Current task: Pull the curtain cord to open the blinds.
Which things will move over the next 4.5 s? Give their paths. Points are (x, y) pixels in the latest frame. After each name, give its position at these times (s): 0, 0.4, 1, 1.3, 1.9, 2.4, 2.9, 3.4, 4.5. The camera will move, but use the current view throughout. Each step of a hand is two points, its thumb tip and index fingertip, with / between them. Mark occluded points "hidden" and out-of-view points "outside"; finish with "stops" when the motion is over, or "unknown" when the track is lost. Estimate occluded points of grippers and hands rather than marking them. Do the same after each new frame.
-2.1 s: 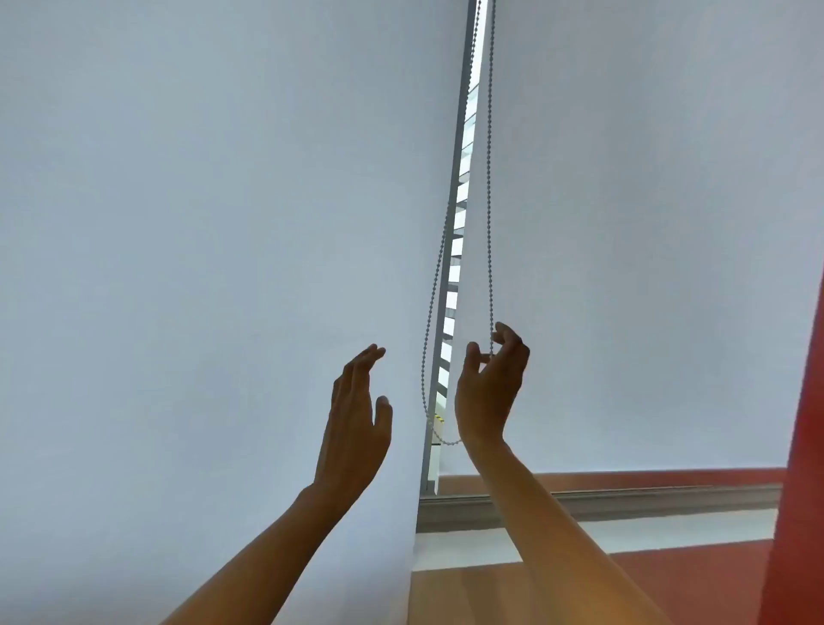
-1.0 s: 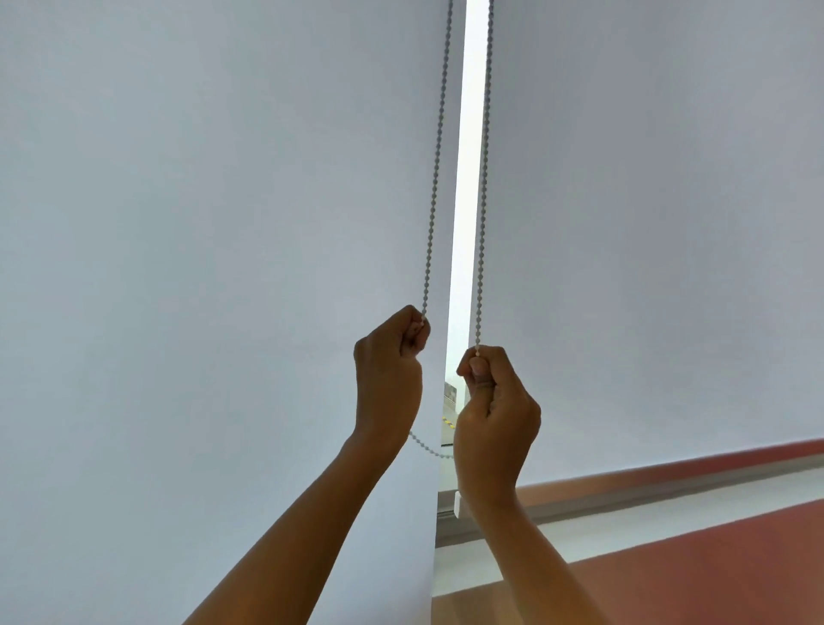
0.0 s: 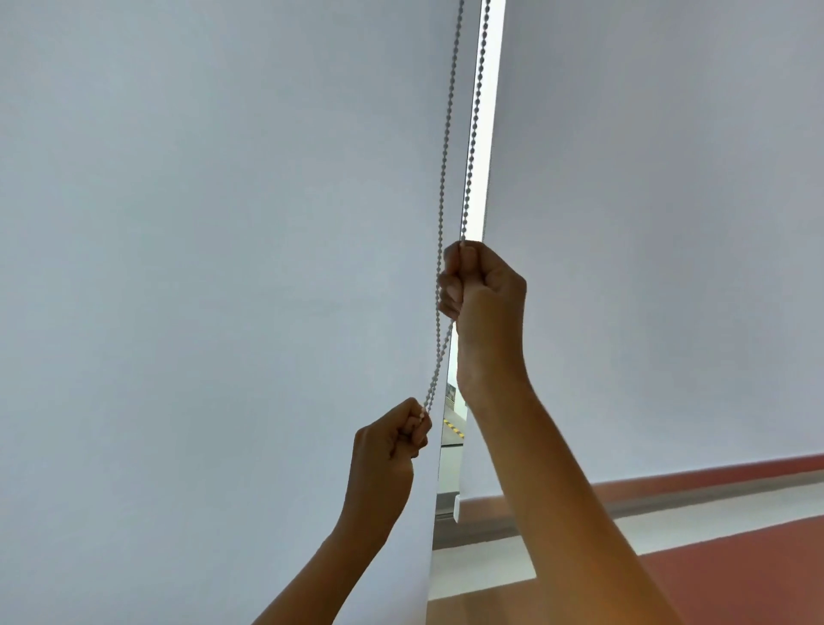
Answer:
beaded blind cord: (461, 251) (474, 277) (460, 263) (442, 251) (451, 271) (476, 228) (437, 278) (454, 266) (469, 256)
gray roller blind: (225, 296) (245, 288) (265, 314) (276, 294) (288, 306) (295, 285) (285, 310) (277, 326) (245, 333)
left hand: (405, 428)/(408, 445) (412, 301)/(454, 314) (462, 249)/(443, 306) (441, 255)/(437, 317) (441, 417)/(430, 465) (437, 387)/(450, 436) (421, 260)/(468, 316) (455, 266)/(445, 329) (451, 409)/(449, 469)
right hand: (462, 263)/(446, 274) (466, 338)/(460, 350) (437, 429)/(416, 446) (477, 385)/(445, 385) (447, 245)/(442, 280) (473, 227)/(467, 283) (422, 400)/(416, 449) (421, 403)/(408, 470) (476, 195)/(480, 257)

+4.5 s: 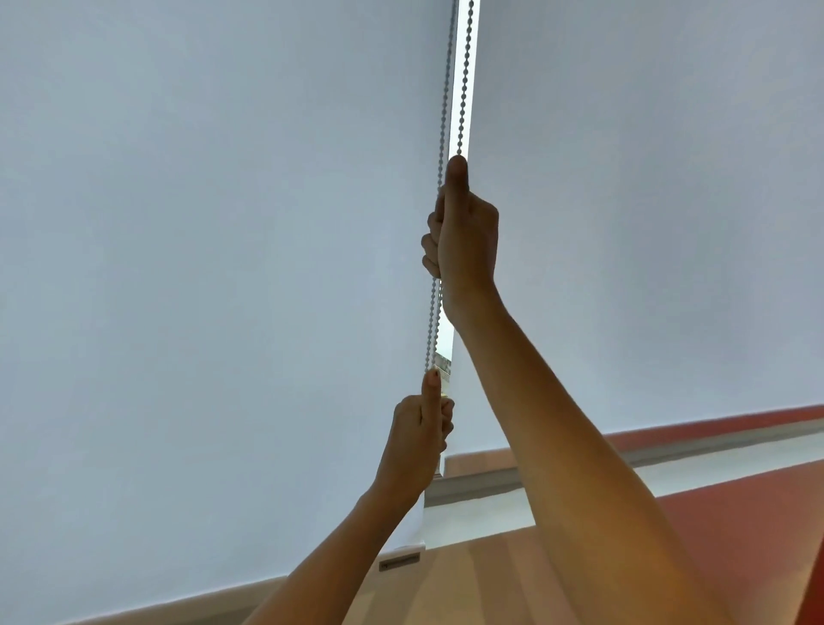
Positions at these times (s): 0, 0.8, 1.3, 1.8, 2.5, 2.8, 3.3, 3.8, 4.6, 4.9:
beaded blind cord: (449, 225) (456, 226) (455, 223) (462, 207) (438, 220) (449, 202) (475, 194) (468, 202) (482, 171) (470, 215)
gray roller blind: (219, 290) (211, 260) (216, 238) (216, 232) (228, 217) (218, 202) (218, 195) (195, 174) (230, 169) (233, 167)
left hand: (434, 372)/(432, 427) (394, 259)/(480, 318) (445, 195)/(459, 264) (463, 209)/(466, 278) (434, 322)/(446, 377) (434, 335)/(433, 391) (427, 321)/(457, 377) (407, 201)/(490, 258) (486, 175)/(469, 241) (469, 290)/(469, 369)
right hand: (451, 163)/(455, 225) (448, 291)/(425, 347) (439, 401)/(425, 453) (454, 382)/(427, 417) (444, 229)/(416, 251) (427, 202)/(458, 253) (462, 212)/(479, 269) (440, 299)/(429, 353) (530, 304)/(498, 311) (527, 254)/(505, 257)

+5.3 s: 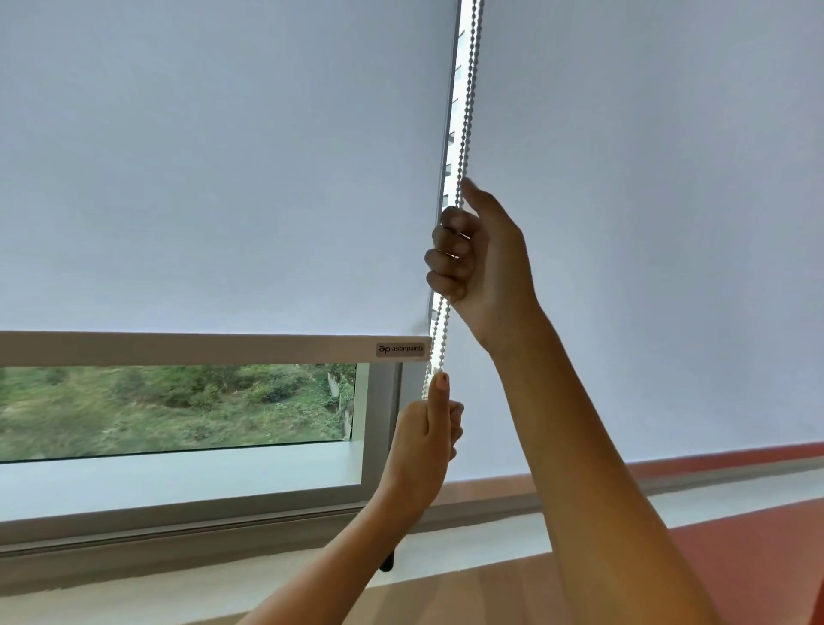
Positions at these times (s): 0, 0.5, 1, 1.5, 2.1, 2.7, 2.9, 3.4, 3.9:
beaded blind cord: (455, 232) (455, 211) (419, 249) (419, 243) (429, 270) (472, 218) (472, 208) (456, 253) (459, 244)
gray roller blind: (221, 180) (226, 174) (214, 130) (215, 132) (221, 102) (189, 44) (181, 10) (358, 17) outside
left hand: (449, 377)/(436, 433) (391, 330)/(454, 363) (415, 225)/(440, 289) (420, 236)/(411, 294) (426, 374)/(415, 443) (419, 381)/(408, 445) (372, 324)/(435, 370) (454, 237)/(462, 307) (465, 247)/(454, 319)
right hand: (462, 192)/(467, 236) (458, 204)/(434, 265) (402, 373)/(388, 426) (410, 389)/(389, 436) (440, 236)/(428, 257) (483, 169)/(480, 233) (461, 233)/(446, 295) (430, 391)/(421, 452) (452, 399)/(398, 428)

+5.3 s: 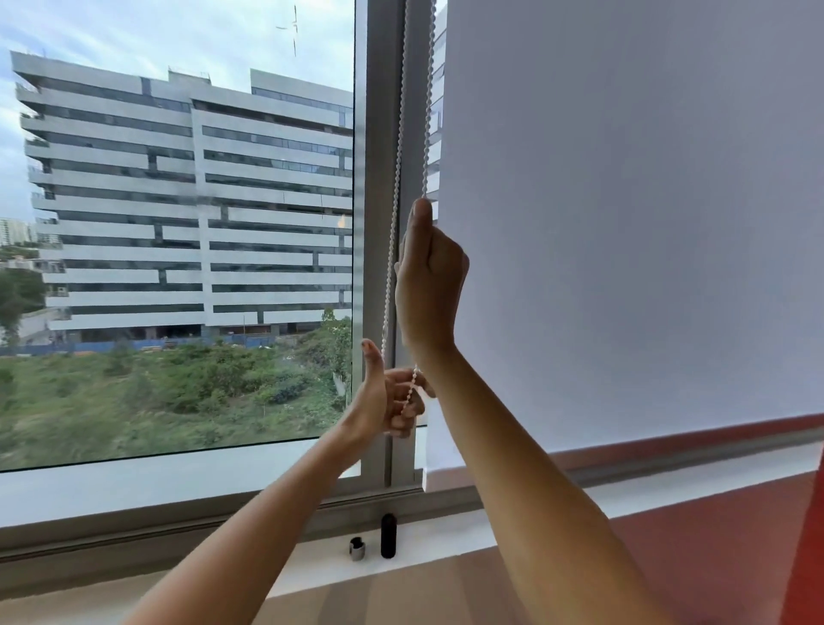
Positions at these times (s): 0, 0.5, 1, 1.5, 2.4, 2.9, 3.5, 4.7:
beaded blind cord: (422, 213) (409, 241) (405, 242) (405, 240) (398, 233) (393, 245) (404, 239) (403, 237)
left hand: (369, 339)/(430, 407) (380, 241)/(454, 301) (406, 254)/(410, 312) (400, 353)/(399, 411) (336, 286)/(412, 318) (403, 202)/(401, 262) (413, 252)/(421, 303) (433, 377)/(412, 425)
right hand: (421, 211)/(403, 269) (394, 375)/(385, 427) (394, 387)/(385, 437) (424, 235)/(394, 268) (376, 322)/(361, 370) (367, 397)/(371, 455) (418, 341)/(395, 357) (399, 185)/(414, 226)

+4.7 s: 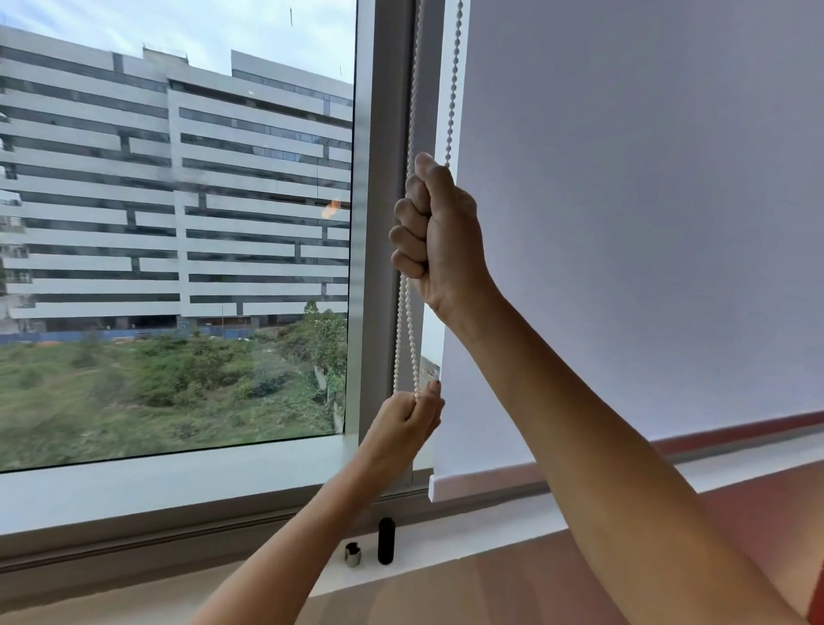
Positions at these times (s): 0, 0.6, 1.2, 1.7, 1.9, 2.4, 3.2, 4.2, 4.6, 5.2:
beaded blind cord: (418, 225) (418, 248) (416, 261) (423, 278) (432, 270) (406, 261) (382, 271) (427, 252) (446, 252) (447, 240)
left hand: (443, 378)/(421, 429) (377, 300)/(437, 297) (433, 254)/(420, 313) (429, 368)/(418, 423) (432, 406)/(413, 455) (412, 400)/(391, 445) (384, 244)/(436, 323) (486, 267)/(499, 282) (451, 324)/(461, 306) (443, 396)/(439, 400)
right hand: (417, 166)/(435, 212) (379, 345)/(392, 395) (375, 391)/(395, 440) (450, 324)/(415, 334) (417, 259)/(420, 301) (398, 216)/(410, 257) (353, 395)/(357, 461) (386, 397)/(377, 467) (405, 392)/(400, 454) (490, 322)/(492, 307)

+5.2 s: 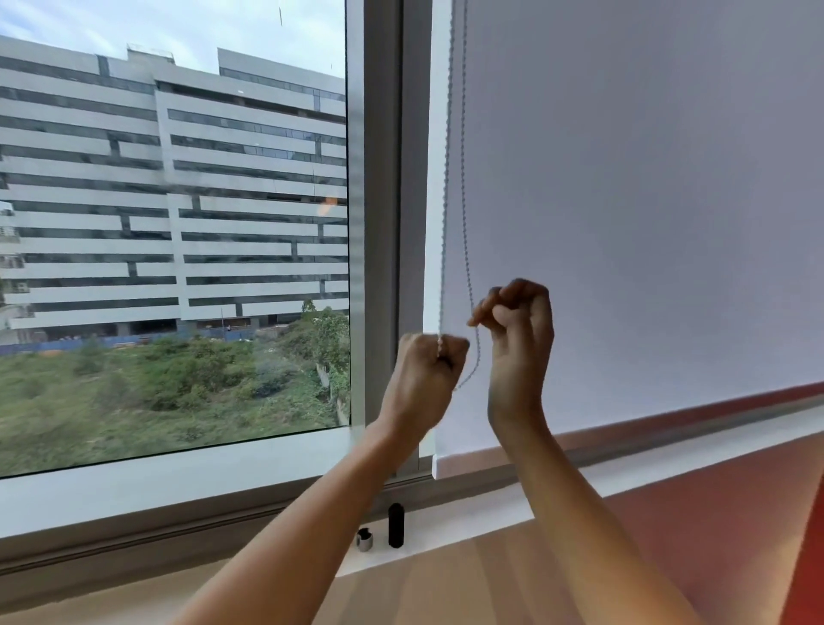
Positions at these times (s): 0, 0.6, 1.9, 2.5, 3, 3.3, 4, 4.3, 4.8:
beaded blind cord: (444, 232) (432, 217) (415, 242) (427, 187) (423, 235) (419, 229) (414, 211) (402, 219) (414, 253)
left hand: (446, 381)/(443, 385) (422, 448)/(422, 439) (422, 208)/(426, 252) (431, 193)/(429, 279) (429, 342)/(422, 404) (420, 343)/(417, 403) (407, 341)/(399, 394) (402, 377)/(402, 431) (386, 455)/(396, 424)
right hand: (488, 309)/(490, 294) (414, 173)/(424, 211) (393, 402)/(397, 459) (439, 370)/(422, 372) (419, 218)/(406, 225) (384, 165)/(407, 206) (393, 205)/(402, 235) (385, 292)/(391, 336) (394, 370)/(389, 413)

